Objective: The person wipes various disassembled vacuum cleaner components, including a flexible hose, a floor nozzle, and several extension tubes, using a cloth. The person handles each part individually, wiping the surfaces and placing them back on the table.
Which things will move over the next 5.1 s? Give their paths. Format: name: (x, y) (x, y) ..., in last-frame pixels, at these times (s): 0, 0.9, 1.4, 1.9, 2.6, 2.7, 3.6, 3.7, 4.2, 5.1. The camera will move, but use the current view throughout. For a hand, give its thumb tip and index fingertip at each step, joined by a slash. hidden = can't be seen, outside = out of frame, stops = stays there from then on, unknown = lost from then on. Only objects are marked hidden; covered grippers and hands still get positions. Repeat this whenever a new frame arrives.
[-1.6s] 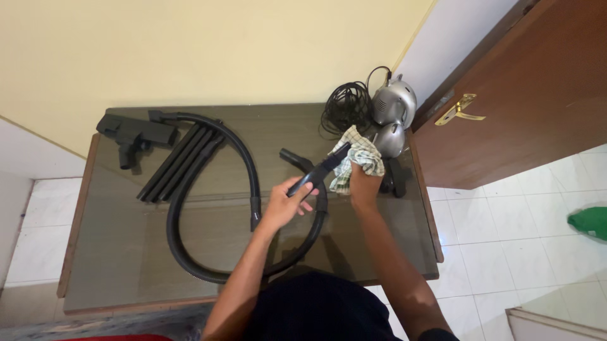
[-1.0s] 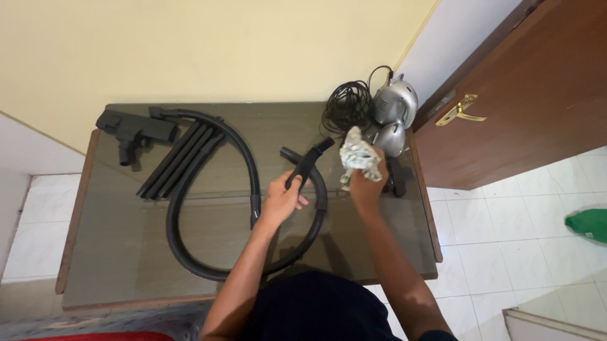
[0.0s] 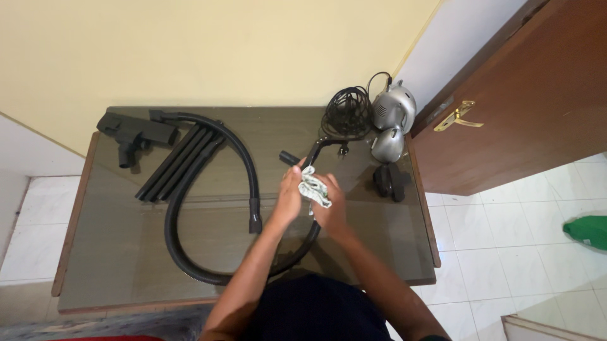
checkered cloth: (314, 189) (341, 156) (312, 189) (313, 192) (313, 188) (326, 177) (358, 169) (362, 166) (342, 172) (355, 162)
black flexible crevice tool: (313, 154) (312, 175) (305, 160) (314, 158) (320, 159) (312, 167) (320, 166) (320, 164) (319, 161) (332, 183)
left hand: (295, 166)/(306, 158) (311, 188)/(310, 168) (295, 171)/(301, 160) (305, 179)/(308, 162) (300, 183)/(308, 163) (299, 181)/(308, 163) (302, 179)/(304, 165) (301, 177)/(304, 163) (299, 177)/(305, 160) (310, 194)/(323, 182)
right hand: (314, 193)/(311, 176) (342, 160)/(341, 148) (315, 200)/(309, 177) (314, 200)/(312, 177) (309, 193)/(313, 172) (323, 185)/(325, 162) (355, 164)/(359, 156) (357, 162)/(363, 153) (342, 175)/(344, 156) (350, 162)/(350, 156)

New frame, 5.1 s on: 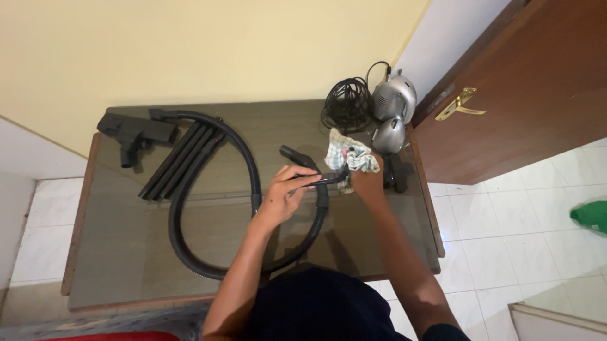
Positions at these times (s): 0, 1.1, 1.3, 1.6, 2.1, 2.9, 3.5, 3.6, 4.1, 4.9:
checkered cloth: (352, 156) (359, 159) (360, 161) (371, 169) (380, 173) (374, 171) (369, 173) (367, 173) (367, 158) (340, 163)
black flexible crevice tool: (328, 178) (323, 168) (322, 164) (319, 168) (321, 185) (317, 175) (319, 180) (324, 191) (317, 175) (316, 163)
left hand: (306, 190)/(318, 177) (312, 182)/(314, 171) (306, 183)/(307, 166) (296, 183)/(301, 164) (295, 199)/(302, 179) (299, 190)/(298, 171) (298, 189)/(297, 177) (303, 200)/(304, 188) (301, 184)/(300, 173) (309, 175)/(311, 161)
right hand: (347, 156)/(347, 151) (352, 157)/(355, 148) (354, 159)/(361, 151) (365, 168)/(373, 153) (381, 174)/(386, 159) (372, 165)/(379, 156) (370, 168)/(374, 160) (368, 168)/(371, 159) (365, 154)/(369, 145) (338, 172)/(338, 155)

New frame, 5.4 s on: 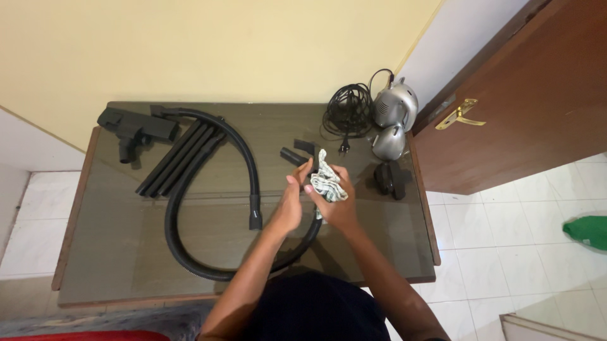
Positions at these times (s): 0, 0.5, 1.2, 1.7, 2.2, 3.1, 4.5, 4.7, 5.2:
checkered cloth: (327, 181) (345, 175) (364, 168) (339, 168) (333, 169) (354, 171) (320, 202) (330, 200) (379, 218)
black flexible crevice tool: (312, 156) (312, 168) (322, 167) (317, 169) (317, 162) (315, 160) (303, 195) (312, 192) (337, 185)
left hand: (288, 176)/(309, 160) (307, 182)/(296, 161) (293, 179)/(305, 179) (304, 180)/(311, 178) (300, 174)/(306, 170) (292, 173)/(288, 160) (288, 172)/(286, 169) (303, 176)/(308, 175) (342, 181)/(337, 177)
right hand: (308, 188)/(320, 171) (341, 174)/(341, 166) (359, 163)/(364, 155) (338, 179)/(340, 153) (332, 182)/(334, 156) (352, 171)/(356, 162) (315, 206)/(312, 201) (320, 203)/(320, 196) (379, 210)/(380, 206)

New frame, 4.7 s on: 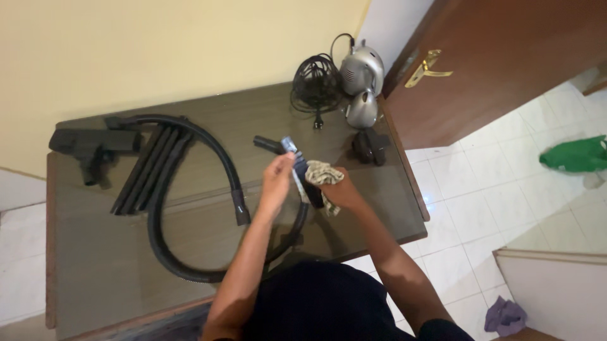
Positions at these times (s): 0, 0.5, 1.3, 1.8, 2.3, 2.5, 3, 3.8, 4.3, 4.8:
checkered cloth: (322, 177) (372, 185) (387, 183) (345, 167) (264, 175) (224, 175) (205, 176) (199, 172) (197, 166) (239, 153)
black flexible crevice tool: (303, 173) (325, 162) (343, 153) (347, 146) stops
black floor nozzle: (95, 145) (95, 145) (95, 145) (95, 145) (95, 145) (95, 145) (95, 145) (100, 151) (86, 156) (201, 147)
left hand: (291, 159)/(296, 157) (329, 157)/(323, 154) (346, 148)/(339, 146) (320, 156)/(311, 149) (217, 187)/(208, 182) (180, 195)/(171, 192) (148, 183)/(142, 180) (119, 176)/(108, 186) (98, 187)/(98, 187) (163, 170)/(166, 167)
right hand: (313, 182)/(311, 175) (370, 177)/(370, 173) (384, 177)/(383, 174) (343, 159)/(342, 152) (260, 166)/(257, 163) (219, 166)/(216, 163) (201, 168)/(205, 165) (192, 164)/(200, 163) (190, 156)/(195, 155) (222, 145)/(226, 139)

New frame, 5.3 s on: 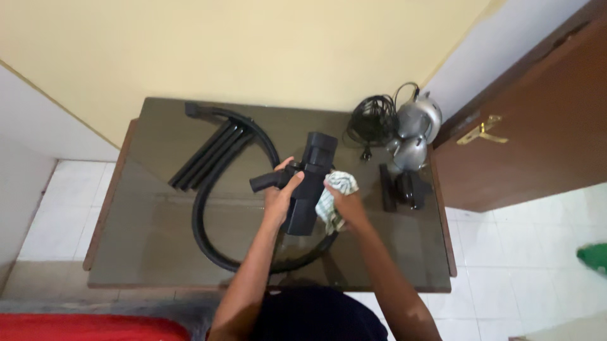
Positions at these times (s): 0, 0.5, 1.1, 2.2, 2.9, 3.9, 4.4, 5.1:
checkered cloth: (336, 195) (365, 185) (370, 183) (361, 159) (338, 163) (407, 145) (318, 180) (330, 179)
black floor nozzle: (308, 183) (329, 189) (337, 189) (330, 184) (313, 173) (313, 187) (312, 183) (318, 183)
left hand: (301, 176)/(292, 160) (332, 194)/(324, 167) (347, 205)/(335, 167) (328, 188)/(314, 158) (296, 166)/(286, 154) (298, 169)/(293, 167) (293, 168)/(291, 163) (297, 172)/(293, 159)
right hand: (326, 183)/(328, 176) (348, 178)/(357, 174) (350, 175)/(355, 169) (351, 168)/(358, 157) (328, 173)/(352, 143) (414, 153)/(414, 144) (318, 206)/(317, 183) (330, 192)/(335, 162)

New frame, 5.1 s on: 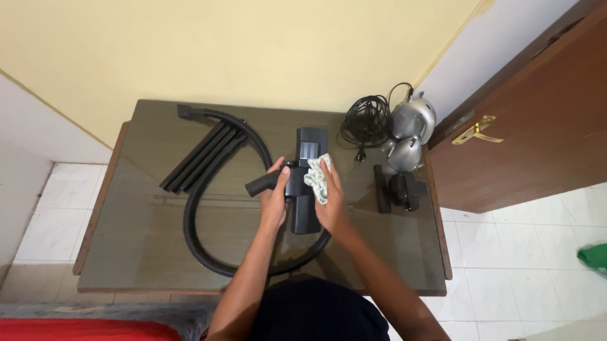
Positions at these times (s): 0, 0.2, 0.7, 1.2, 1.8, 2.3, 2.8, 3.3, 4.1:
checkered cloth: (318, 177) (310, 196) (331, 177) (349, 168) (363, 161) (316, 199) (336, 172) (315, 203) (328, 199)
black floor nozzle: (306, 181) (302, 176) (306, 182) (313, 189) (316, 195) (301, 182) (301, 194) (295, 188) (305, 184)
left hand: (285, 170)/(282, 158) (277, 167)/(275, 156) (289, 172)/(284, 160) (301, 180)/(297, 165) (290, 174)/(299, 167) (274, 165)/(279, 158) (271, 171)/(285, 169) (264, 166)/(277, 165) (274, 167)/(284, 163)
right hand: (318, 190)/(322, 160) (313, 210)/(313, 180) (329, 174)/(332, 159) (333, 165)/(335, 161) (356, 158)/(358, 150) (314, 212)/(316, 183) (340, 184)/(341, 146) (318, 219)/(318, 183) (320, 201)/(321, 192)

